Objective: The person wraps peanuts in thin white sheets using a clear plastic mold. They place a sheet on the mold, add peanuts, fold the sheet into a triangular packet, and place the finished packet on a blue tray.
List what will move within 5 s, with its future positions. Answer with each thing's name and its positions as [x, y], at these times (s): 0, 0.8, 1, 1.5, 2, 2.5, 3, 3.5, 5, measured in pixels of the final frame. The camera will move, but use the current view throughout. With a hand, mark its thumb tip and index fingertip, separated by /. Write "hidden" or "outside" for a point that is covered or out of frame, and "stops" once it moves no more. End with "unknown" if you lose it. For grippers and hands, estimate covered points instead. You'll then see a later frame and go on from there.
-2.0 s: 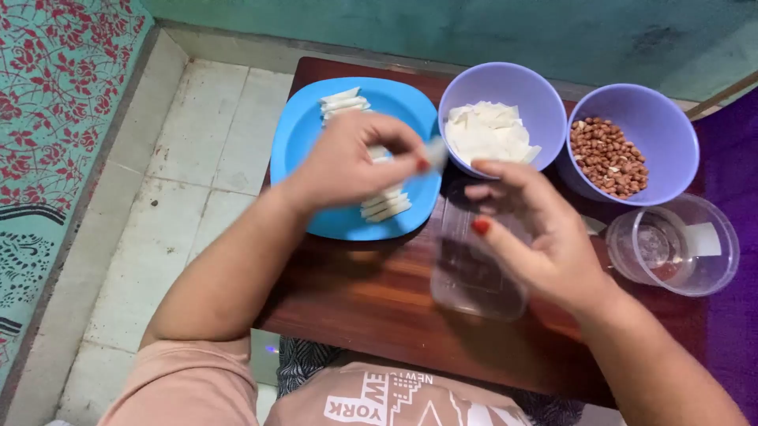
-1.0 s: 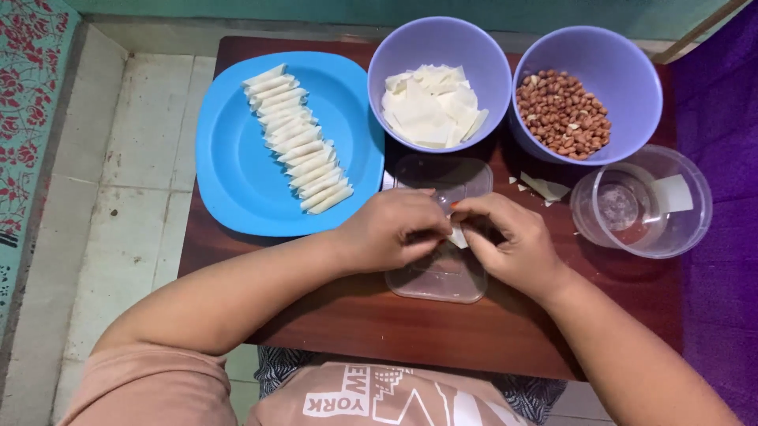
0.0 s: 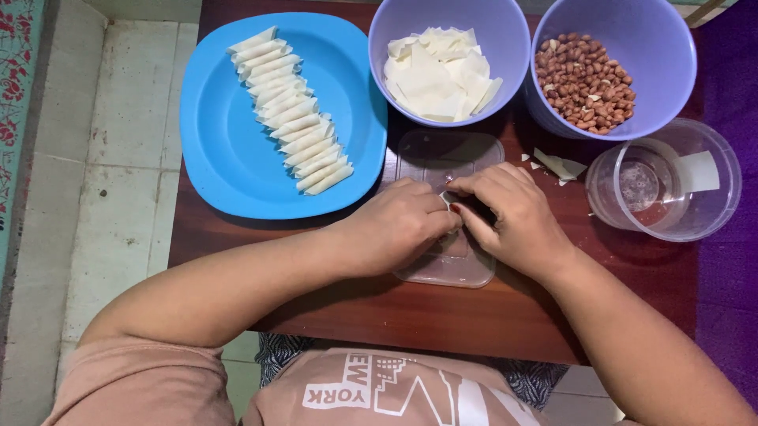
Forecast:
left hand: [446, 237]/[455, 226] [436, 233]/[434, 230] [440, 233]/[435, 227] [444, 228]/[441, 220] [441, 228]/[440, 217] [439, 229]/[438, 220] [442, 223]/[439, 219] [439, 219]/[434, 212] [445, 212]/[442, 204]
right hand: [456, 202]/[452, 186] [453, 201]/[450, 187] [453, 200]/[449, 189] [455, 202]/[450, 191] [454, 202]/[448, 193] [453, 202]/[450, 194] [454, 228]/[462, 219] [450, 225]/[457, 217] [463, 215]/[458, 199]

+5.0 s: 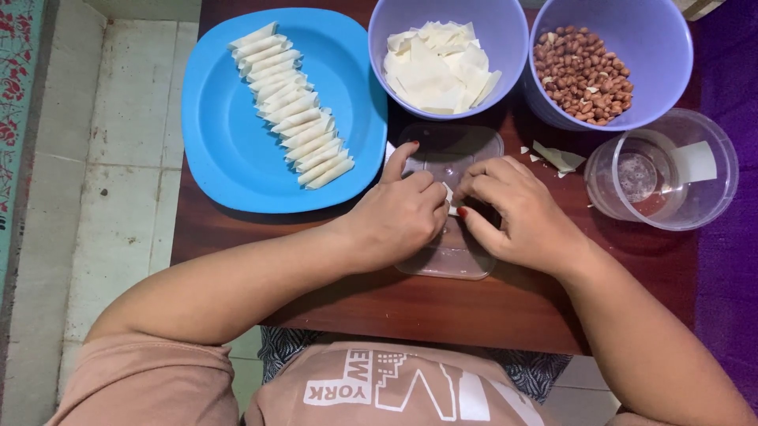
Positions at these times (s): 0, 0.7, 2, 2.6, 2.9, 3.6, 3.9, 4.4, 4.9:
left hand: [447, 208]/[443, 200] [447, 207]/[447, 199] [442, 200]/[438, 198] [440, 196]/[438, 196] [436, 209]/[436, 206] [446, 224]/[452, 189] [438, 224]/[453, 189] [428, 224]/[449, 190] [435, 225]/[450, 191]
right hand: [465, 211]/[460, 195] [456, 212]/[461, 204] [457, 212]/[457, 201] [466, 203]/[458, 190] [550, 197]/[531, 180] [692, 174]/[667, 137] [680, 171]/[662, 138] [711, 168]/[681, 127] [525, 223]/[484, 190]

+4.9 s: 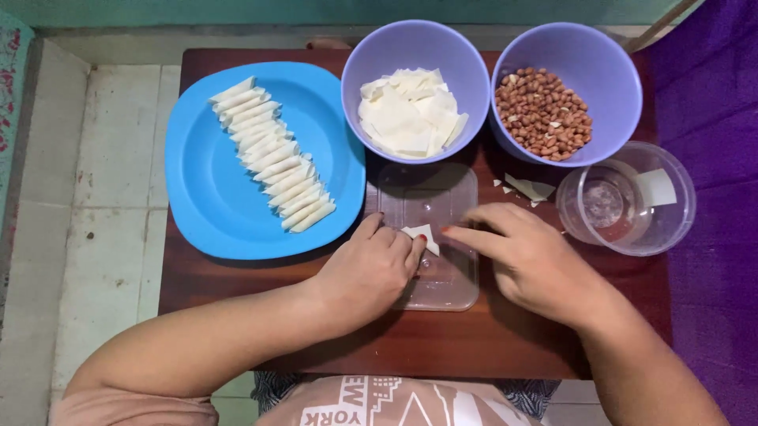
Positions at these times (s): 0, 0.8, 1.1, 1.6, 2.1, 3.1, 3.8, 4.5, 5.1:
small white wrapper sheet: [420, 238] [417, 241] [418, 243] [417, 241] [420, 241] [438, 236] [441, 233] [434, 228] [429, 240]
left hand: [408, 263]/[420, 230] [413, 264]/[412, 233] [413, 263]/[412, 236] [411, 266]/[413, 235] [412, 269]/[421, 235] [449, 284]/[424, 224] [449, 268]/[443, 203] [415, 250]/[415, 238] [410, 257]/[416, 244]
right hand: [491, 259]/[450, 230] [455, 252]/[429, 229] [448, 252]/[423, 225] [472, 253]/[438, 226] [670, 224]/[630, 183] [659, 212]/[633, 175] [655, 210]/[632, 173] [675, 212]/[646, 176] [509, 250]/[473, 227]

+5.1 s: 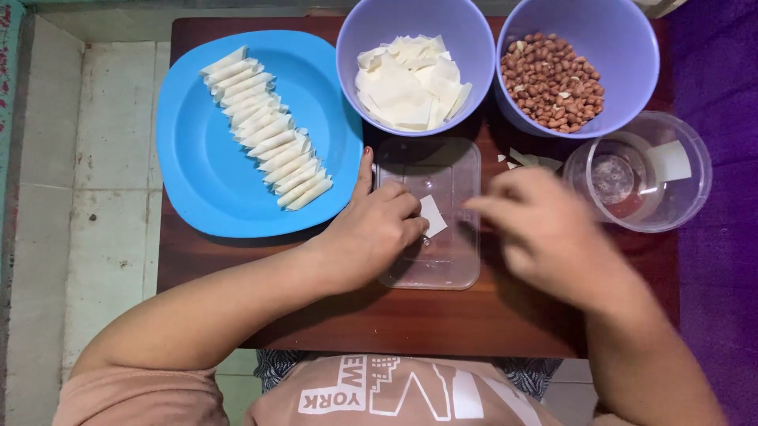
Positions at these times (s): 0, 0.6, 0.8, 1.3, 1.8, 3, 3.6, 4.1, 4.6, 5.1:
left hand: [411, 234]/[418, 222] [411, 238]/[409, 230] [411, 237]/[410, 230] [411, 237]/[411, 230] [414, 229]/[412, 221] [418, 226]/[419, 216] [414, 232]/[426, 204] [411, 237]/[425, 205] stops
right hand: [514, 226]/[477, 202] [456, 235]/[430, 215] [454, 236]/[442, 222] [454, 233]/[437, 220] [458, 229]/[441, 217] [526, 213]/[501, 197] [660, 180]/[635, 140] [651, 177]/[633, 135] [545, 219]/[483, 192] [455, 221]/[427, 200]

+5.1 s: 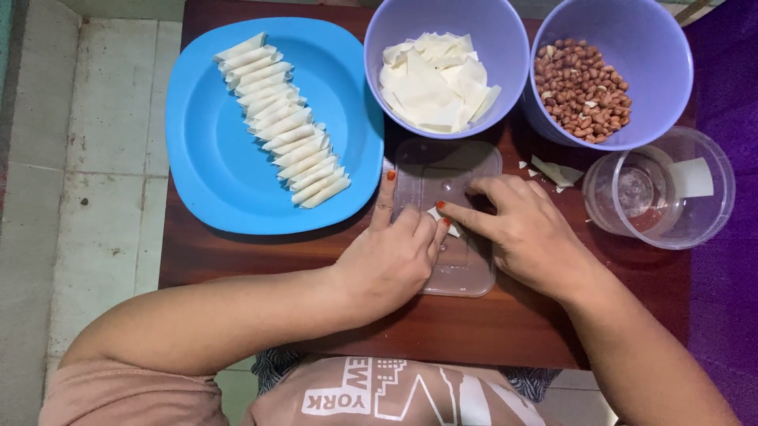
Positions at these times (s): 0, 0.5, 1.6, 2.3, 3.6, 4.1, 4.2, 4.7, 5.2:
small white wrapper sheet: [443, 221] [444, 221] [455, 209] [459, 206] [479, 245] [472, 245] [471, 241] [469, 238] [473, 230]
left hand: [428, 249]/[443, 211] [428, 248]/[439, 213] [467, 261]/[443, 192] [466, 245]/[462, 172] [461, 251]/[470, 240] [459, 256]/[471, 232] [462, 251]/[473, 227] [459, 243]/[487, 188] [463, 247]/[485, 192]
right hand: [477, 230]/[450, 206] [487, 232]/[454, 206] [525, 212]/[491, 184] [525, 210]/[497, 184] [485, 248]/[481, 225] [479, 248]/[476, 227] [478, 245]/[476, 220] [472, 244]/[474, 208] [477, 238]/[486, 184]

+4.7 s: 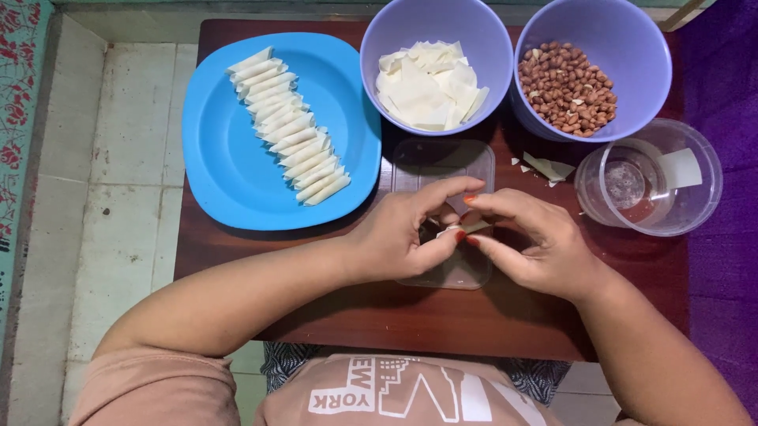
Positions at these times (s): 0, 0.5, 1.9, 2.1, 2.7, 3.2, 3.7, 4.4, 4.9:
small white wrapper sheet: [463, 230] [466, 222] [468, 227] [471, 226] [465, 220] [466, 215] [467, 226] [459, 214] [455, 232]
left hand: [453, 234]/[477, 181] [457, 239]/[476, 185] [459, 236]/[468, 226] [457, 233]/[463, 221] [453, 225]/[476, 194] [445, 220]/[460, 168] [450, 225]/[468, 186] [440, 221]/[468, 176] [444, 242]/[477, 173]
right hand: [467, 236]/[466, 201] [471, 231]/[477, 178] [482, 231]/[482, 185] [491, 225]/[484, 182] [503, 217]/[493, 175] [481, 234]/[484, 179] [468, 234]/[470, 184] [467, 230]/[464, 175] [464, 237]/[461, 190]

